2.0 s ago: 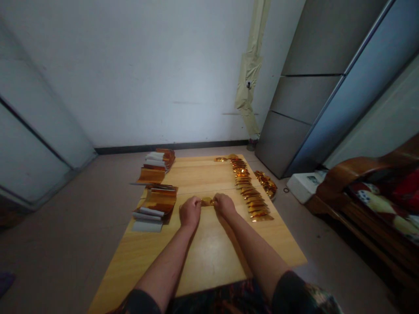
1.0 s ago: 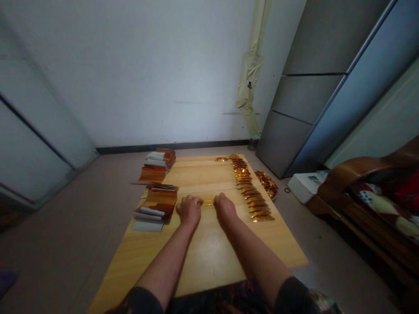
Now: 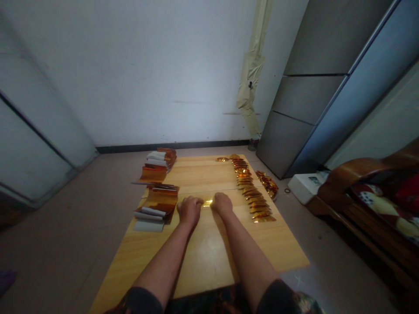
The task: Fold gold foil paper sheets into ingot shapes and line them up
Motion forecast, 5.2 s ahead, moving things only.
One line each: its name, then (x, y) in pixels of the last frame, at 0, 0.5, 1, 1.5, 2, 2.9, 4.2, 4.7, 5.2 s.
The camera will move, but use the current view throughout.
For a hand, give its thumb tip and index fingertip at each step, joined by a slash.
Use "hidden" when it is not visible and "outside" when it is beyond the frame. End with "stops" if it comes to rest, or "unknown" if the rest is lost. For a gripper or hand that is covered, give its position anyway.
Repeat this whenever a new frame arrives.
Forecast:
left hand: (198, 203)/(202, 203) (199, 203)/(202, 203) (195, 203)/(196, 205) (194, 205)/(196, 205) (201, 206)/(204, 206) (209, 202)/(211, 201) (208, 203)/(207, 199) (206, 202)/(206, 201) (202, 201)/(202, 198)
right hand: (214, 202)/(213, 200) (222, 198)/(219, 197) (206, 202)/(204, 201) (202, 204)/(204, 199) (210, 197)/(206, 196) (213, 201)/(213, 204) (216, 204)/(213, 197) (213, 202)/(212, 202) (212, 201)/(211, 204)

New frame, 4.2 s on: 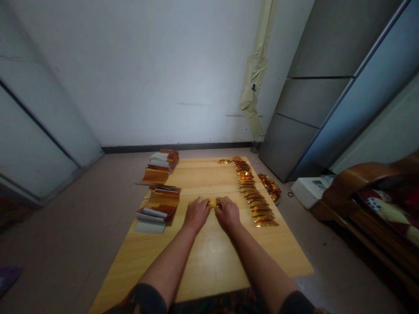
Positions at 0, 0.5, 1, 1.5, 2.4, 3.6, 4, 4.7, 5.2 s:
folded gold foil ingot: (213, 204) (211, 204) (209, 204) (210, 204) (209, 202) (210, 201) (221, 186) (225, 167) (225, 165)
left hand: (210, 206)/(210, 202) (208, 204)/(208, 203) (204, 203)/(204, 200) (203, 203)/(206, 202) (201, 206)/(203, 197) (200, 206)/(203, 200) (197, 205)/(200, 199) (198, 205)/(202, 202) (198, 205)/(202, 202)
right hand: (218, 207)/(216, 200) (216, 204)/(214, 205) (214, 204)/(213, 206) (216, 203)/(215, 205) (219, 202)/(217, 204) (212, 209)/(213, 208) (221, 192)/(222, 190) (223, 172)/(225, 170) (225, 171)/(226, 170)

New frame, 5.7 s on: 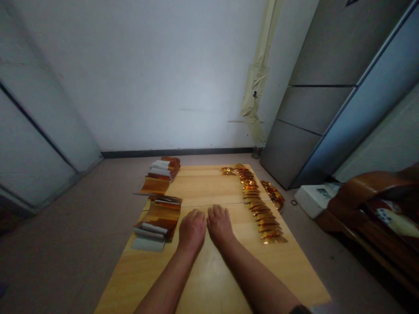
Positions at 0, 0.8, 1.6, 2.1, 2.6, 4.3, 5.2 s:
gold foil sheet with white back: (163, 215) (165, 210) (167, 210) (168, 210) hidden (212, 238) (208, 233)
left hand: (202, 216)/(204, 220) (176, 218)/(171, 220) unknown
right hand: (208, 216)/(208, 209) (208, 217)/(208, 210) (208, 217)/(208, 211) (208, 217)/(208, 211) (208, 217)/(208, 211) (219, 218)/(216, 207) (220, 223)/(211, 217)

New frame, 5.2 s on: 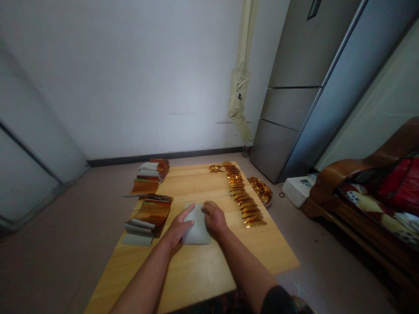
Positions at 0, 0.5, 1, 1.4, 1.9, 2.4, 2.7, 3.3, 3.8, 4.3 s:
gold foil sheet with white back: (196, 225) (196, 217) (197, 225) (201, 229) (203, 230) (203, 229) (202, 225) (201, 221) stops
left hand: (194, 221)/(193, 205) (193, 227)/(195, 205) (188, 222)/(189, 208) (196, 227)/(199, 220) (196, 232)/(200, 224) (201, 237)/(201, 226) (204, 244)/(202, 230) (194, 224)/(195, 214) (193, 225)/(195, 212) (192, 223)/(196, 219)
right hand: (208, 216)/(200, 212) (200, 219)/(195, 212) (200, 225)/(199, 220) (204, 233)/(205, 228) (212, 246)/(207, 242) (209, 240)/(208, 241) (211, 233)/(212, 240) (211, 216)/(207, 218) (208, 209)/(208, 211) (209, 210)/(208, 210)

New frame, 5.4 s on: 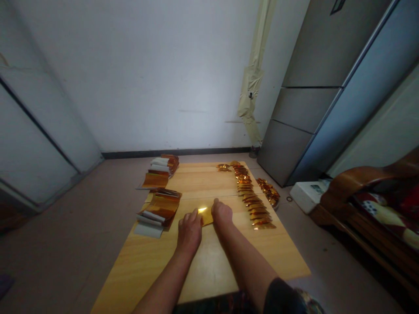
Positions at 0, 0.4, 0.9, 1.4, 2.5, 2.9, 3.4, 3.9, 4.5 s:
left hand: (199, 220)/(203, 217) (201, 220)/(204, 216) (201, 217)/(203, 212) (200, 217)/(203, 212) (197, 221)/(204, 212) (196, 219)/(203, 211) (201, 222)/(203, 212) (200, 220)/(202, 211) (200, 207)/(199, 210)
right hand: (217, 205)/(216, 205) (217, 205)/(217, 205) (203, 222)/(203, 222) (205, 228)/(206, 228) (213, 227)/(211, 222) (215, 227)/(217, 229) (215, 221)/(217, 222) (215, 215)/(215, 218) (215, 207)/(215, 207)

